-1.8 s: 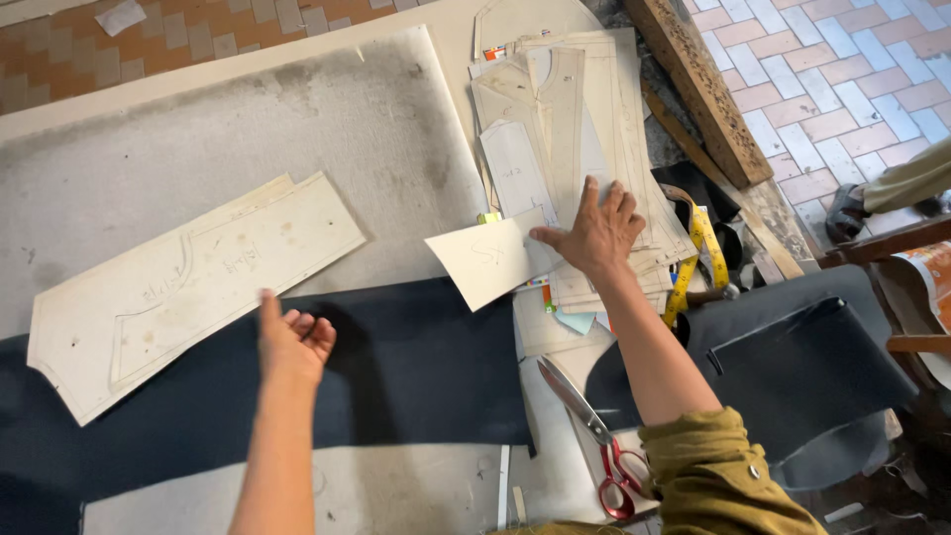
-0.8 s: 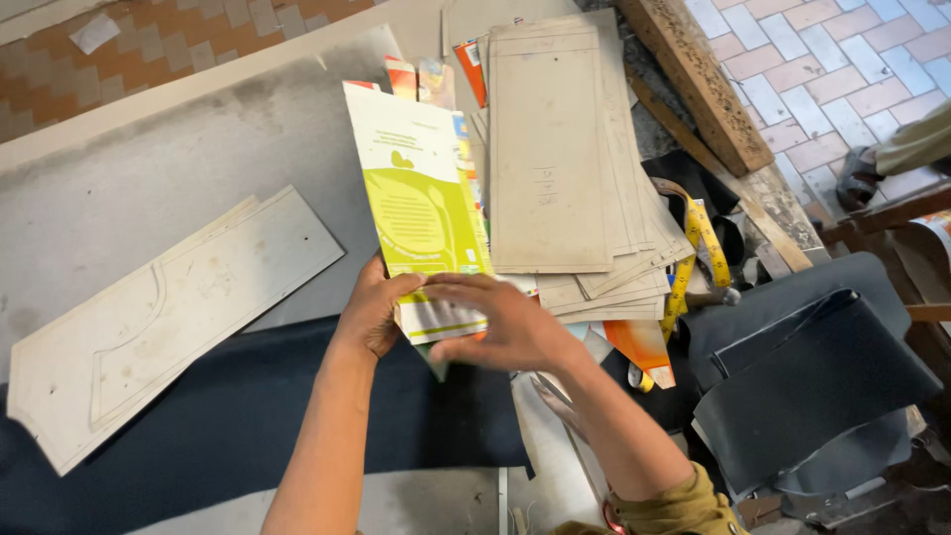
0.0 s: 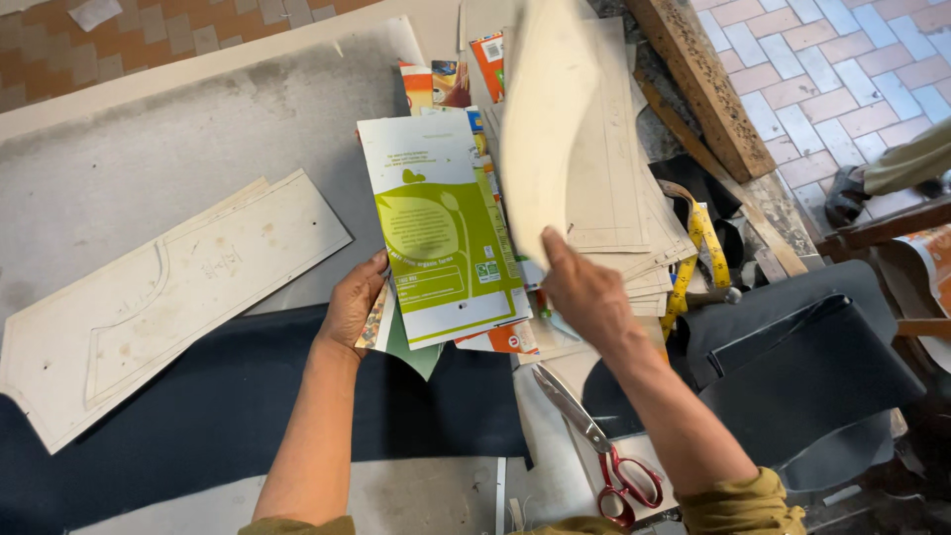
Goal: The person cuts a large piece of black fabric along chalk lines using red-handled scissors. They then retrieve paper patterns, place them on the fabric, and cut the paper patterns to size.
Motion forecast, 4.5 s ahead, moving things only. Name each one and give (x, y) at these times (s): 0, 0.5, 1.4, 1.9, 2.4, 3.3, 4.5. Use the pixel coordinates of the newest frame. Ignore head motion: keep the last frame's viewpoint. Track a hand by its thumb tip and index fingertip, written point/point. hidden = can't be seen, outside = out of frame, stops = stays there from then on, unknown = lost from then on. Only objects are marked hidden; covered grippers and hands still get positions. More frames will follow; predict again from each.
stack of cardboard patterns: (443, 230) (452, 232) (447, 238) (442, 238) (434, 253) (435, 256) (436, 244)
left hand: (382, 255)/(415, 248) (432, 299)/(415, 248) (415, 283)/(405, 245) (418, 299)/(396, 246) (426, 301)/(400, 260) (418, 296)/(386, 250) (405, 297)/(374, 259)
right hand: (557, 267)/(554, 232) (570, 241)/(636, 207) (444, 359)/(440, 308) (581, 253)/(609, 210) (538, 264)/(574, 198) (580, 318)/(580, 233) (472, 396)/(460, 363)

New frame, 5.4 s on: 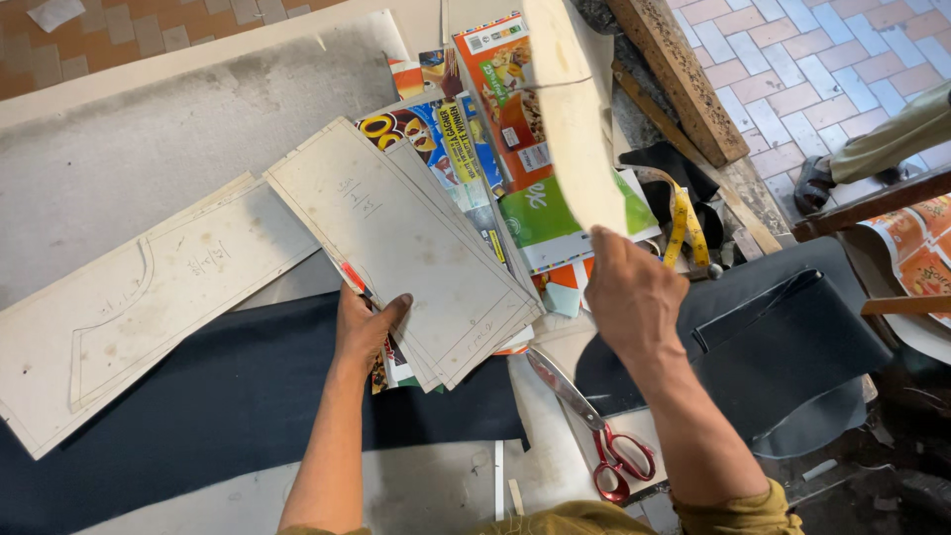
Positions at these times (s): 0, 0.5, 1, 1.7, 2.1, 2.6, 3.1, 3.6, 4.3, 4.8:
red-handled scissors: (591, 418) (591, 418) (591, 418) (591, 418) (591, 418) (591, 418) (591, 418) (591, 418) (559, 461) (582, 436)
stack of cardboard patterns: (412, 250) (410, 254) (398, 268) (399, 256) (375, 232) (513, 258) stops
stained rectangular pattern piece: hidden (501, 175) (464, 251) (446, 235) (451, 214) (599, 190) (338, 377) (288, 466) (293, 390) (293, 390)
pattern piece with curved corner cutout: hidden hidden hidden (556, 333) (513, 196) (599, 389) (504, 517) outside outside outside
left hand: (410, 301)/(377, 261) (409, 299)/(374, 265) (408, 299)/(372, 262) (405, 301)/(370, 257) (412, 293)/(374, 253) (444, 220)/(420, 213) (318, 406)/(347, 381) outside outside outside
right hand: (596, 250)/(594, 243) (590, 250)/(585, 235) (490, 327)/(502, 321) (519, 300)/(553, 252) (534, 287)/(547, 252) (647, 310)/(663, 246) (455, 455)/(459, 398) (362, 403)/(365, 390) (583, 480)/(591, 457) (613, 477)/(625, 444)

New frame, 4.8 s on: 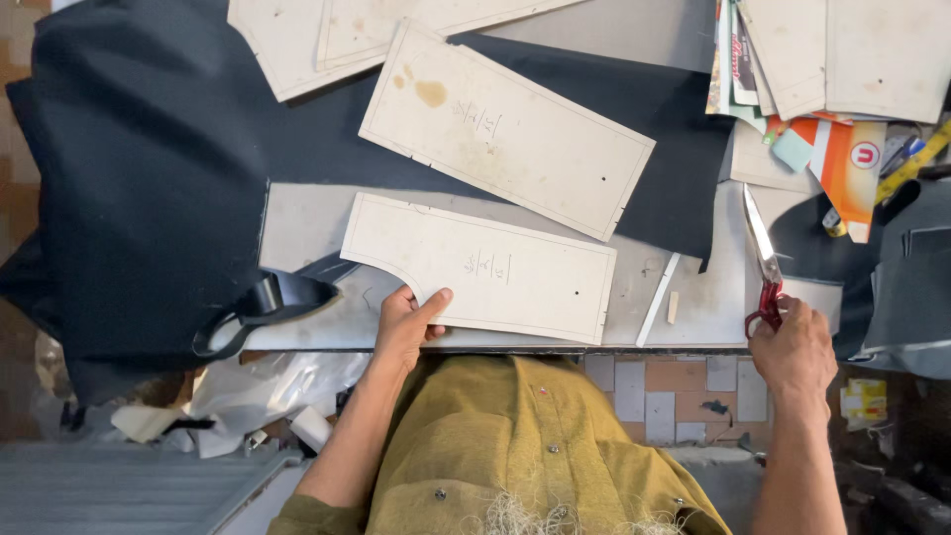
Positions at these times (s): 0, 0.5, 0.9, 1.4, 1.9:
red-handled scissors: (768, 269) (767, 300) (556, 349) (535, 339) (580, 320)
left hand: (445, 289)/(442, 289) (443, 293)/(427, 290) (541, 359)/(552, 358) (513, 346)/(519, 338) (560, 315)/(560, 308)
right hand: (759, 323)/(781, 302) (744, 352)/(742, 357) (540, 387)/(574, 385) (517, 383)/(557, 379) (561, 369)/(586, 357)

